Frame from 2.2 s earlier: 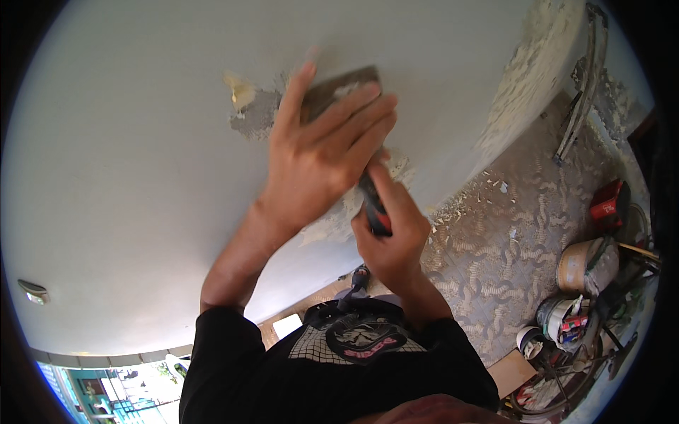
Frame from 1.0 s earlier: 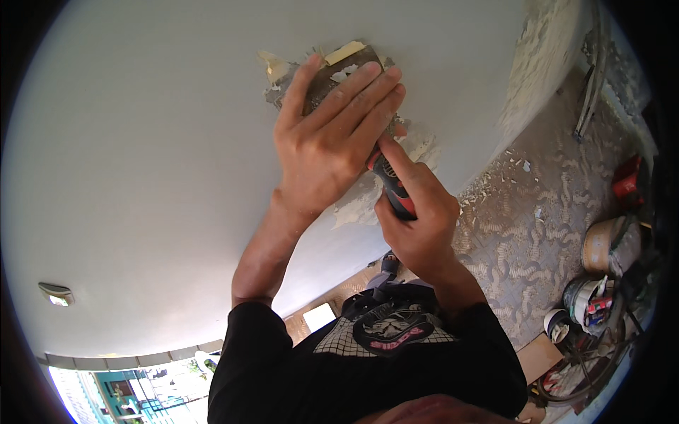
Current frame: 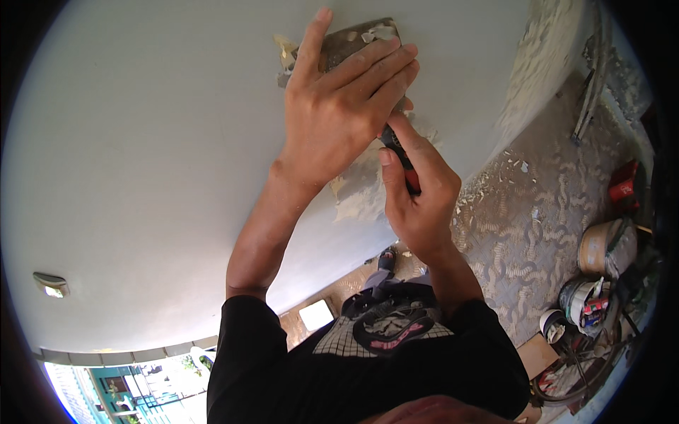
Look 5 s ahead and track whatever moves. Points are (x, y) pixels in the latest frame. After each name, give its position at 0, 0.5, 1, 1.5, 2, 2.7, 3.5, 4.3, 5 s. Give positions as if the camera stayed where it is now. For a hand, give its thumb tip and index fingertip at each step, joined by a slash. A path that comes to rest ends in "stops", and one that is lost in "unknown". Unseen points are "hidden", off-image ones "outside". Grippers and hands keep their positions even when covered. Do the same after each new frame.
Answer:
metal paint scraper with black and red handle: (377, 98) (357, 149) (357, 106) (387, 168) (387, 169) (382, 172) (375, 150) (373, 172) (394, 153)
left hand: (395, 104)/(410, 79) (385, 134)/(388, 112) (374, 97)/(384, 73) (396, 173)/(406, 163) (408, 183)/(406, 173) (392, 181)/(404, 172) (310, 225)/(314, 189) (324, 310)/(368, 275) (332, 276)/(380, 256)
right hand: (382, 162)/(391, 116) (371, 191)/(372, 153) (370, 164)/(367, 118) (384, 209)/(394, 179) (386, 203)/(393, 179) (382, 202)/(391, 172) (367, 182)/(378, 138) (349, 207)/(370, 197) (365, 189)/(389, 181)

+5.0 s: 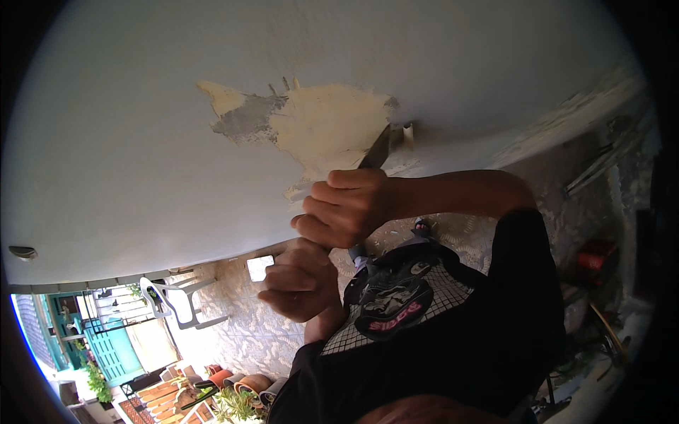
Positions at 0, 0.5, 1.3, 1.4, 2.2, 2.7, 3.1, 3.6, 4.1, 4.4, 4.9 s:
metal paint scraper with black and red handle: (349, 191) (321, 201) (382, 176) (371, 182) (333, 211) (330, 196) (354, 197) (323, 201) (377, 169) (343, 195) (339, 193)
left hand: (253, 299)/(302, 291) (241, 316)/(287, 306) (249, 303)/(306, 295) (254, 329)/(311, 312) (262, 351)/(307, 339) (228, 312)/(276, 309) (266, 345)/(312, 324) (244, 351)/(292, 330) (260, 331)/(320, 308) (260, 361)/(308, 331) (260, 357)/(312, 331)
right hand: (304, 223)/(333, 221) (285, 235)/(313, 228) (310, 218)/(349, 209) (307, 227)/(346, 220) (303, 254)/(325, 249) (292, 223)/(318, 223) (304, 233)/(337, 228) (282, 237)/(312, 232) (322, 206)/(353, 204) (300, 233)/(329, 230) (305, 234)/(330, 230)

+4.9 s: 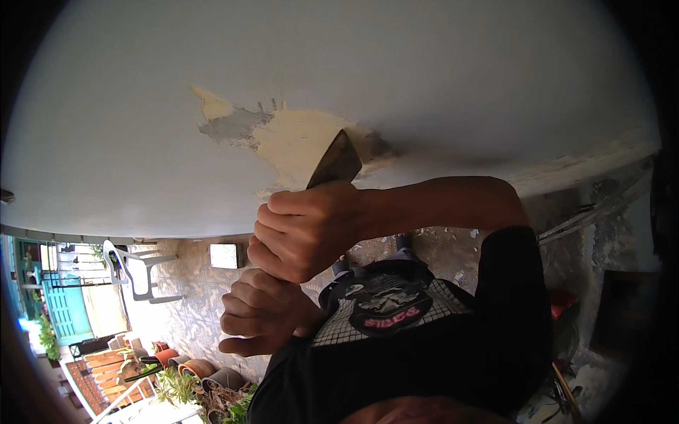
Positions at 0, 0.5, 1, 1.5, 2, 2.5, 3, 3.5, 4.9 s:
metal paint scraper with black and red handle: (315, 201) (334, 196) (343, 195) (311, 202) (325, 203) (342, 197) (350, 181) (367, 173) (353, 197)
left hand: (214, 343)/(267, 326) (219, 335)/(273, 319) (232, 335)/(285, 321) (202, 326)/(252, 319) (219, 344)/(268, 332) (220, 322)/(273, 316) (200, 312)/(253, 307) (215, 315)/(280, 301) (265, 315)/(301, 294)
right hand: (276, 234)/(300, 234) (285, 227)/(309, 226) (287, 231)/(315, 229) (267, 228)/(294, 231) (272, 235)/(305, 238) (284, 222)/(314, 228) (288, 210)/(314, 214) (307, 195)/(340, 208) (297, 230)/(308, 226)

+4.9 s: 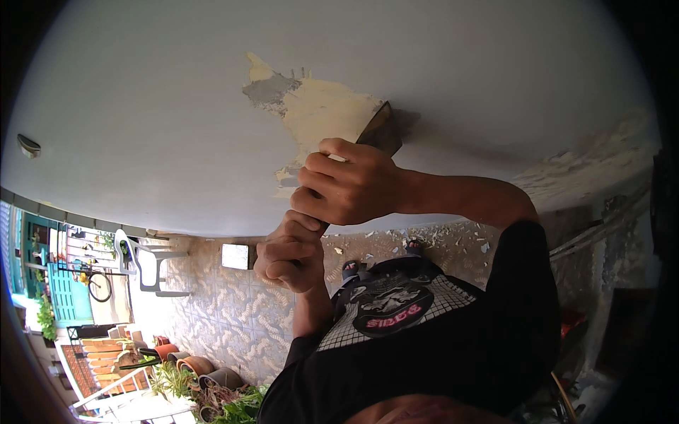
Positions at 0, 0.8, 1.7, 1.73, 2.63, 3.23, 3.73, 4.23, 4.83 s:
metal paint scraper with black and red handle: (355, 164) (359, 188) (349, 176) (351, 174) (377, 165) (378, 174) (390, 170) (396, 166) (397, 166)
left hand: (268, 262)/(304, 252) (335, 259)/(348, 252) (362, 183)/(389, 170) (364, 183)/(391, 168) (405, 190)/(410, 160) (405, 197)/(411, 172) (413, 194)/(421, 170) (424, 186)/(433, 163) (425, 188)/(434, 165)
right hand: (306, 192)/(316, 188) (354, 221)/(392, 164) (337, 216)/(365, 195) (339, 213)/(367, 194) (358, 212)/(386, 191) (361, 218)/(389, 200) (369, 216)/(399, 198) (375, 213)/(407, 195) (377, 213)/(408, 193)

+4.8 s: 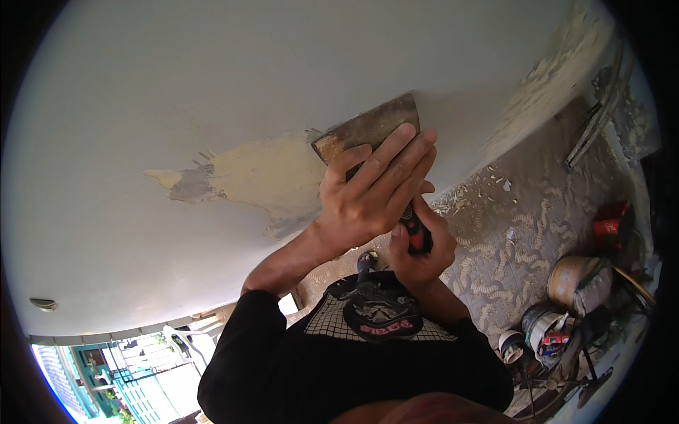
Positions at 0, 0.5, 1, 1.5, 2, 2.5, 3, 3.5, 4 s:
metal paint scraper with black and red handle: (387, 172) (383, 171) (377, 181) (375, 165) (390, 167) (380, 191) (379, 175) (377, 168) (370, 179)
left hand: (424, 181)/(422, 155) (421, 182)/(418, 157) (412, 186)/(408, 162) (404, 171)/(403, 148) (415, 173)/(422, 147) (412, 189)/(412, 168) (409, 178)/(411, 156) (413, 168)/(412, 142) (404, 178)/(402, 155)
right hand: (389, 225)/(410, 193) (387, 225)/(409, 190) (381, 229)/(403, 197) (378, 221)/(396, 188) (393, 221)/(413, 188) (381, 234)/(403, 203) (381, 233)/(403, 200) (384, 225)/(406, 190) (376, 229)/(397, 194)

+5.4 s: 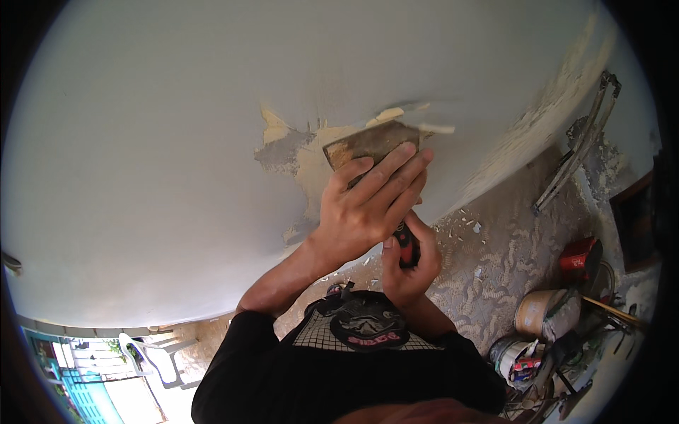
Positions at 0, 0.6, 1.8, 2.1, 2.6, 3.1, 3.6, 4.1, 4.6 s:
metal paint scraper with black and red handle: (387, 191) (375, 188) (367, 189) (373, 191) (360, 173) (364, 186) (360, 184) (359, 186) (356, 180)
left hand: (416, 189)/(416, 172) (407, 182)/(412, 159) (398, 188)/(402, 165) (400, 186)/(404, 160) (396, 179)/(400, 147) (397, 180)/(397, 153) (397, 185)/(397, 155) (380, 186)/(390, 152) (381, 178)/(395, 147)
right hand: (386, 236)/(406, 206) (377, 234)/(396, 205) (371, 233)/(386, 204) (375, 227)/(387, 199) (366, 223)/(380, 193) (369, 227)/(382, 197) (368, 233)/(385, 200) (373, 231)/(366, 219) (372, 222)/(354, 229)

